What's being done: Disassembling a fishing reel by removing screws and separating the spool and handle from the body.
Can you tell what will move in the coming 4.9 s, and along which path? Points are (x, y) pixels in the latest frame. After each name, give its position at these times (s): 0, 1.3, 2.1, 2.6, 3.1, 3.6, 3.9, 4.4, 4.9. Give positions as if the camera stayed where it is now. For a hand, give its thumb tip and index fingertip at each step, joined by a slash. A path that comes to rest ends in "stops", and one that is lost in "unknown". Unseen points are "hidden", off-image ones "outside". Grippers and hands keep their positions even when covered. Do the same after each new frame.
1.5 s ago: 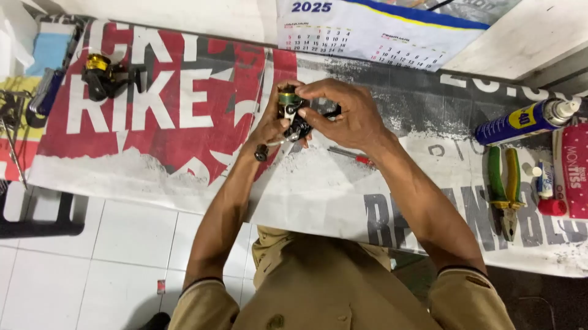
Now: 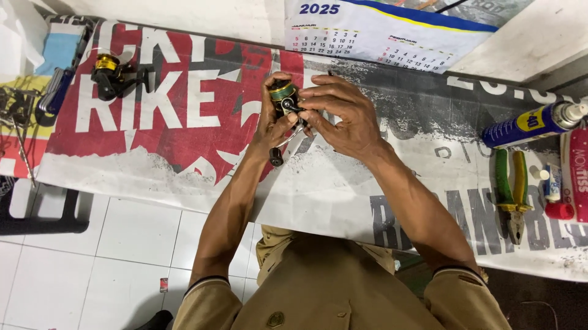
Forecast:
black spinning reel with green line: (288, 105) (295, 111) (301, 120) (303, 118) (305, 115) (308, 115) (306, 113) (310, 122) (309, 121)
left hand: (292, 112)/(282, 74) (299, 121)/(298, 84) (301, 131)/(307, 86) (301, 126)/(309, 89) (317, 127)/(310, 90) (322, 130)/(310, 92) (318, 129)/(310, 90) (312, 127)/(313, 88) (312, 129)/(313, 87)
right hand: (303, 112)/(301, 106) (309, 110)/(304, 103) (313, 135)/(307, 127) (318, 131)/(311, 119) (317, 126)/(322, 115) (317, 129)/(323, 116) (317, 125)/(322, 114) (322, 129)/(314, 96) (320, 116)/(316, 99)

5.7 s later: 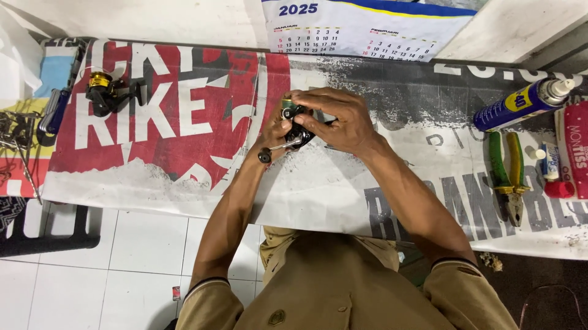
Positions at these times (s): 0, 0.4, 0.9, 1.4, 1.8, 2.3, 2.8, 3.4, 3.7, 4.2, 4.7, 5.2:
black spinning reel with green line: (296, 122) (294, 117) (289, 115) (290, 113) (287, 112) (283, 114) (282, 107) (286, 108) (294, 115) (267, 110) (253, 106) (260, 106)
small silver bail arm plate: hidden hidden hidden (295, 114) (289, 111) (287, 115) (289, 106) (298, 110) (307, 97) (339, 105) (316, 131) (320, 131)
left hand: (288, 122)/(299, 89) (290, 122)/(299, 88) (278, 115)/(295, 88) (293, 128)/(292, 88) (285, 123)/(286, 86) (289, 126)/(288, 90) (285, 115)/(284, 85) (290, 116)/(290, 86) (291, 125)/(302, 92) (258, 109)/(270, 83) (257, 106)/(249, 83) (270, 110)/(264, 87)
right hand: (299, 116)/(296, 98) (299, 125)/(298, 119) (294, 125)/(298, 123) (307, 117)/(306, 112) (305, 115)/(300, 104) (301, 107)/(289, 98) (296, 119)/(295, 106) (302, 109)/(301, 106) (317, 98)/(311, 94) (340, 109)/(337, 104) (321, 131)/(316, 129) (365, 161)/(361, 148)

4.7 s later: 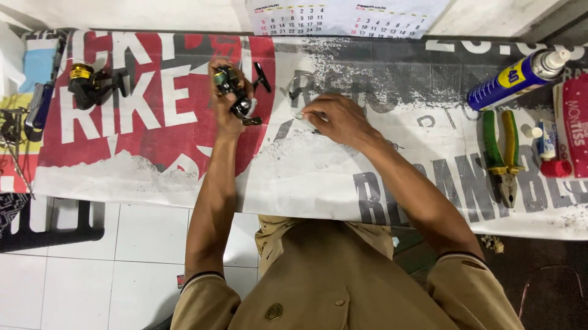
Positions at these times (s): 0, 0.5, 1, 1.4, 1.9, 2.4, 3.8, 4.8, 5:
black spinning reel with green line: (232, 92) (239, 92) (239, 91) (245, 91) stops
red-collared screwdriver: (341, 138) (343, 139) (348, 127) (319, 116) (290, 111) (287, 110) (302, 98) (296, 103) (296, 102)
left hand: (236, 92)/(227, 68) (249, 96)/(243, 71) (251, 93)/(244, 71) (261, 100)/(250, 76) (268, 101)/(255, 77) (266, 99)/(252, 77) stops
right hand: (306, 116)/(301, 114) (352, 145)/(347, 132) (365, 133)/(359, 122) (341, 125)/(335, 110) (316, 114)/(313, 102) (315, 114)/(313, 102) (327, 102)/(336, 96) (319, 105)/(331, 101) (310, 105)/(331, 100)

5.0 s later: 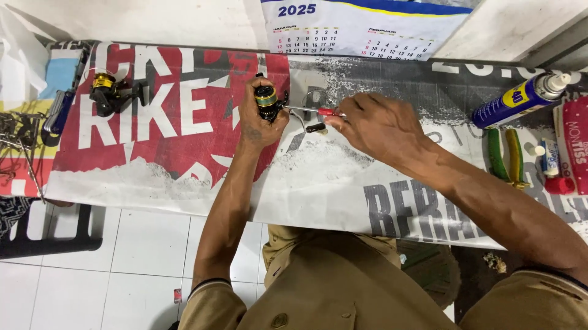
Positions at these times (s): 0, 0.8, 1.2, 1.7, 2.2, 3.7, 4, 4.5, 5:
red-collared screwdriver: (326, 112) (325, 114) (317, 113) (322, 109) (324, 114) (279, 114) (276, 108) (283, 84) (327, 82)
left hand: (282, 111)/(272, 87) (283, 110)/(273, 86) (279, 109)/(267, 85) (286, 107)/(272, 82) (283, 114)/(278, 84) (270, 113)/(258, 78) (268, 107)/(255, 74) (277, 113)/(271, 79) (249, 113)/(274, 79)
right hand: (330, 118)/(349, 113) (328, 122)/(343, 114) (330, 125)/(336, 112) (331, 119)/(344, 121) (331, 128)/(346, 104) (277, 117)/(283, 114) (281, 110)/(279, 105) (285, 95)/(282, 91) (320, 97)/(319, 91)

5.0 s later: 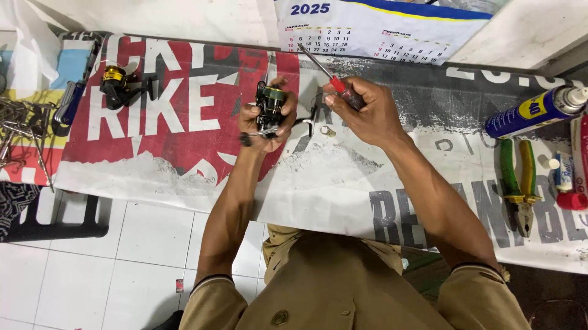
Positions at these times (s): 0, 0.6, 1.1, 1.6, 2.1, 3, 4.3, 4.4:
black spinning reel with green line: (270, 111) (267, 122) (265, 133) (252, 97) (256, 95) (270, 102) stops
red-collared screwdriver: (337, 84) (321, 102) (299, 114) (353, 102) (325, 123) (297, 80) (279, 91) (276, 95)
small silver bail arm plate: (328, 131) (328, 131) (328, 131) (328, 131) (317, 124) (294, 110) hidden hidden
left hand: (257, 112)/(283, 78) (241, 119)/(296, 94) (237, 134)/(286, 121) (233, 86)/(255, 84) (254, 88)/(248, 77) (272, 108)/(266, 78) (281, 105)/(270, 75) (279, 105)/(268, 74)
right hand: (330, 99)/(329, 93) (314, 118)/(316, 109) (297, 128)/(296, 117) (344, 116)/(344, 105) (323, 134)/(334, 136) (295, 103)/(294, 89) (285, 103)/(287, 99) (283, 108)/(286, 101)

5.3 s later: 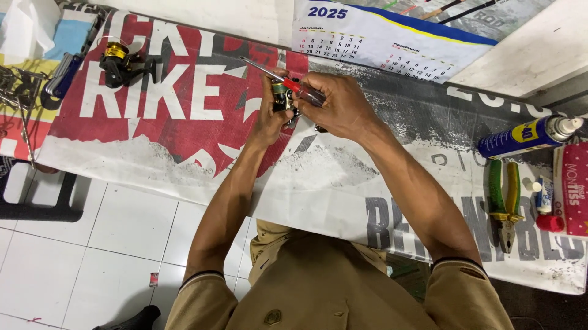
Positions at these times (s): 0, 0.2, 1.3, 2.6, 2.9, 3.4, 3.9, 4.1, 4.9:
black spinning reel with green line: (284, 99) (285, 99) (270, 92) (271, 91) (268, 90) (270, 90) (272, 92) (271, 93) (281, 99)
red-collared screwdriver: (291, 84) (292, 81) (358, 111) (291, 152) (290, 152) (288, 160) (318, 98) (305, 91) (313, 82)
small silver bail arm plate: hidden (289, 96) (270, 90) (272, 89) hidden hidden hidden hidden hidden
left hand: (294, 113)/(286, 76) (288, 108)/(284, 73) (274, 97)/(267, 73) (274, 96)/(264, 63) (258, 91)/(267, 69) (266, 96)/(262, 65) (282, 103)/(265, 73) (285, 104)/(262, 77) (294, 107)/(272, 80)
right hand: (299, 102)/(303, 100) (296, 97)/(300, 94) (354, 125)/(356, 121) (295, 155)/(291, 150) (295, 156)/(290, 151) (294, 162)/(291, 154) (318, 111)/(316, 103) (304, 104)/(302, 102) (300, 109)/(303, 103)

